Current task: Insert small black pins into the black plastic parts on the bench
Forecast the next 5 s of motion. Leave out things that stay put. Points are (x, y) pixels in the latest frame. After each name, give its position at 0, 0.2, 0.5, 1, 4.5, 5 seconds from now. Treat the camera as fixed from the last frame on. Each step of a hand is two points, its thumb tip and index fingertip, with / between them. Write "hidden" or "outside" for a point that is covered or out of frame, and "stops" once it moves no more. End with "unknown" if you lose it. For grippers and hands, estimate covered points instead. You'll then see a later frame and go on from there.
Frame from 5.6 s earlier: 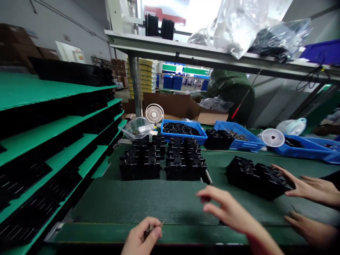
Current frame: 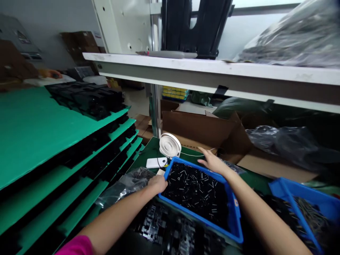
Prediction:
black plastic housing: (90, 103) (90, 103) (90, 103) (90, 103) (71, 97) (70, 104)
right hand: (200, 160)/(200, 148) (175, 148)/(179, 136) (179, 145)/(178, 138) (181, 152)/(184, 138) unknown

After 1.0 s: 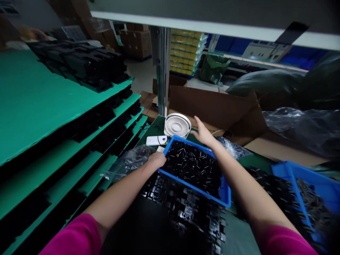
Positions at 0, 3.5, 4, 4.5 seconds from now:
black plastic housing: (85, 69) (65, 59) (68, 68) (11, 106)
left hand: (168, 157)/(164, 156) (87, 71)/(80, 48) (61, 75)/(66, 63) outside

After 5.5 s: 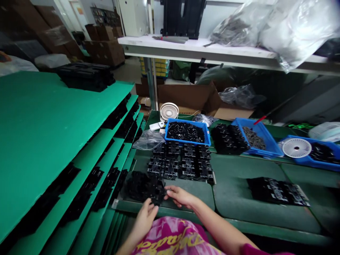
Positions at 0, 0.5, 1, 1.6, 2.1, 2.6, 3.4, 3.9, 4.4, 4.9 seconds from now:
black plastic housing: (144, 188) (153, 194) (167, 190) stops
clear plastic bag of brass pins: (149, 140) (149, 140) (149, 140) (149, 140) (148, 139) (149, 137) (151, 134) stops
handful of small black pins: hidden hidden hidden hidden hidden (183, 122) (190, 131) (174, 140) (160, 186) (166, 199)
left hand: (155, 207)/(151, 201) (136, 191)/(131, 183) (150, 188)/(145, 182) (148, 180)/(148, 176) (148, 148)/(149, 145) unknown
right hand: (167, 192)/(164, 189) (177, 196)/(176, 195) (180, 173)/(177, 176) (178, 165)/(176, 166) (150, 141)/(147, 139) (181, 122)/(180, 123) (188, 129)/(188, 129) (174, 138)/(173, 138) (161, 193)/(156, 193) (168, 188)/(164, 187)

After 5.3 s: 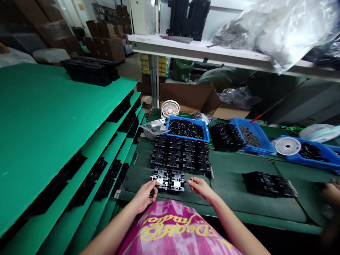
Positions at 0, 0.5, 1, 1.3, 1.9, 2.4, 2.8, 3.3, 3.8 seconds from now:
handful of small black pins: (152, 193) (148, 199) (149, 203) (146, 207) (143, 206) (145, 200) (149, 186) (144, 189) (148, 186)
left hand: (156, 180)/(159, 183) (153, 191)/(152, 189) (154, 195)/(153, 196) (153, 198)/(152, 202) (148, 191)/(150, 195) (151, 192)/(152, 190) (157, 185)/(157, 183) (148, 182)/(150, 181) (150, 179)/(152, 178)
right hand: (189, 180)/(189, 184) (185, 183)/(183, 183) (180, 191)/(177, 188) (185, 184)/(180, 181) (184, 180)/(180, 176) (180, 183)/(173, 181) (179, 183)/(174, 181) (186, 174)/(183, 169) (177, 173)/(179, 170)

